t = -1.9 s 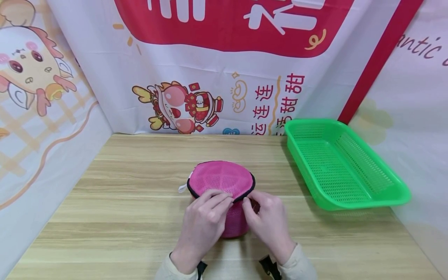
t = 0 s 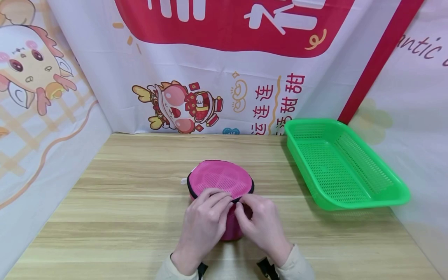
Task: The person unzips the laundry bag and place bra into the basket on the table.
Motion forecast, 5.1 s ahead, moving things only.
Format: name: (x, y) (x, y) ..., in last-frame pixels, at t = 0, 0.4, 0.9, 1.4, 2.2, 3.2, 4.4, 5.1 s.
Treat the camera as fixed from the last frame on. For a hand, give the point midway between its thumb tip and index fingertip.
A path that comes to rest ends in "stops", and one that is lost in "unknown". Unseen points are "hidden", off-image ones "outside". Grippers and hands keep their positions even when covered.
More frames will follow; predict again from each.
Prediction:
right hand: (236, 207) (238, 206) (240, 202) (246, 199) (234, 208) (240, 211) stops

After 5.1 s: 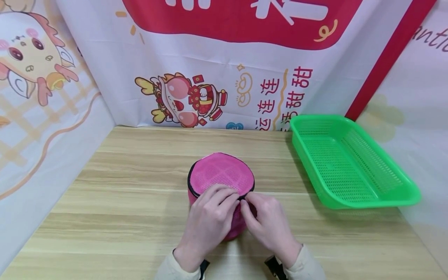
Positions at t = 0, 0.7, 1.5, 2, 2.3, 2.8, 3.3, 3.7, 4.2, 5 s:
right hand: (241, 205) (246, 206) (249, 202) (247, 199) (240, 200) (243, 200) (246, 199) (247, 197) (253, 194) (243, 210)

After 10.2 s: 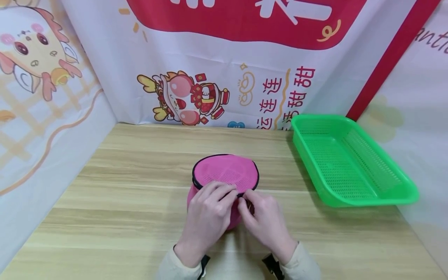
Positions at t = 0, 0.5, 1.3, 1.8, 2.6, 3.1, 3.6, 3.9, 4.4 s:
right hand: (241, 204) (243, 203) (244, 198) (240, 202) (244, 201) (250, 199) (244, 199) stops

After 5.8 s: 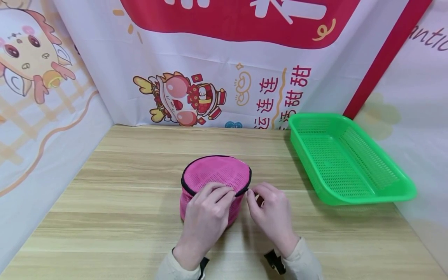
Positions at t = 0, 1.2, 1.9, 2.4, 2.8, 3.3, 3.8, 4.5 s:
right hand: (246, 193) (236, 197) (236, 201) (235, 198) (238, 198) (242, 197) (244, 198) (236, 201)

